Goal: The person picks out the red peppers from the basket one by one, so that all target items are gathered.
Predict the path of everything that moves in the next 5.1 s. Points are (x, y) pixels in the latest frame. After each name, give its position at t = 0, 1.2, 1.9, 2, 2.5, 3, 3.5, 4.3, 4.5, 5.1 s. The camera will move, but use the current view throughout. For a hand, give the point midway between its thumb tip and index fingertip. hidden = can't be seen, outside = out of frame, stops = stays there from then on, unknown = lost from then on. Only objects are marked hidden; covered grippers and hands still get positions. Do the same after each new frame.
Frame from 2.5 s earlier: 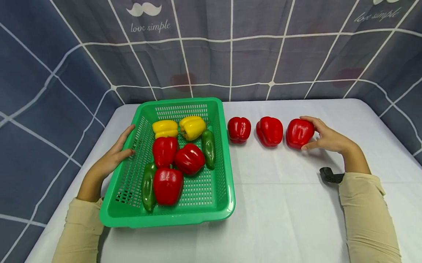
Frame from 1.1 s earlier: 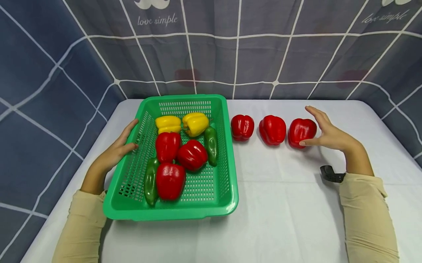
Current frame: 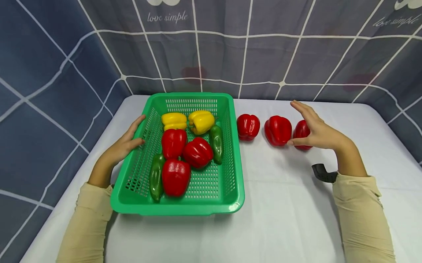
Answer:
right hand: (291, 123) (222, 124) (196, 142) (194, 143) (193, 153) (196, 154) (195, 154) (192, 150) (192, 149) (193, 146)

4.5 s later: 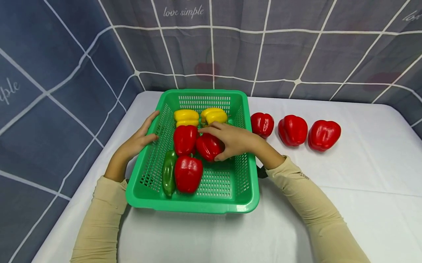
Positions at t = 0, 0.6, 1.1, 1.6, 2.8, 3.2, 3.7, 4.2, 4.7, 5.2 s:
red bell pepper: (210, 147) (211, 143) (211, 140) (219, 139) (237, 131) (243, 131) (250, 130) (255, 130) (262, 130) (268, 131)
right hand: (206, 146) (206, 144) (208, 140) (216, 138) (238, 130) (243, 131) (251, 129) (257, 130) (263, 130) (270, 132)

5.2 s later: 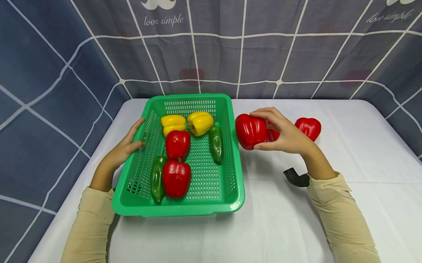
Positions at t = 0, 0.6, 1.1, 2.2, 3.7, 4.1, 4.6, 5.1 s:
red bell pepper: (251, 131) (252, 140) (250, 147) (247, 149) (249, 154) stops
right hand: (253, 132) (253, 139) (246, 147) (244, 150) (247, 147) (249, 142) (243, 130) (221, 119)

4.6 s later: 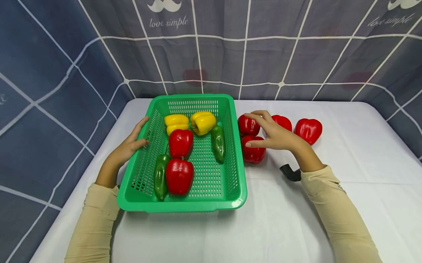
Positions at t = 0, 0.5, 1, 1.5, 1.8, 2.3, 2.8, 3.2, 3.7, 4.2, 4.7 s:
red bell pepper: (181, 143) (181, 143) (181, 143) (181, 143) (181, 143) (181, 143) (172, 145) (172, 145) (174, 144) (176, 137) (181, 130)
right hand: (245, 130) (224, 119) (202, 129) (184, 135) (180, 134) (176, 143) (168, 143) (165, 144) (169, 143) (171, 136) (176, 129)

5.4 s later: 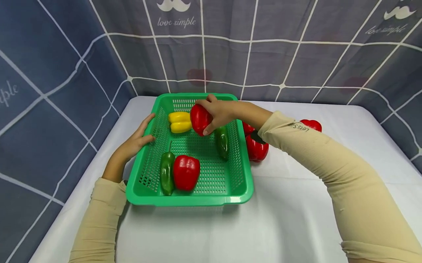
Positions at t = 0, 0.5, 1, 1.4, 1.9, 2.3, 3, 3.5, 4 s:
red bell pepper: (201, 119) (217, 113) (235, 110) (247, 108) (264, 115) (278, 121) (295, 131) (299, 144) (297, 152)
right hand: (197, 117) (213, 111) (231, 107) (243, 106) (261, 113) (273, 120) (289, 131) (291, 145) (287, 153)

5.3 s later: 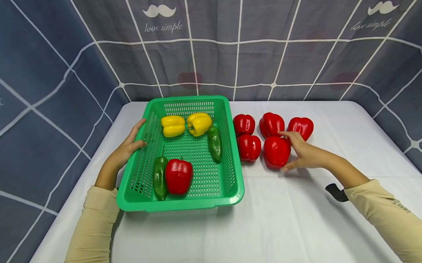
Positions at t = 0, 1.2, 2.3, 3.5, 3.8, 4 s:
right hand: (281, 152) (262, 136) (196, 150) (173, 177) stops

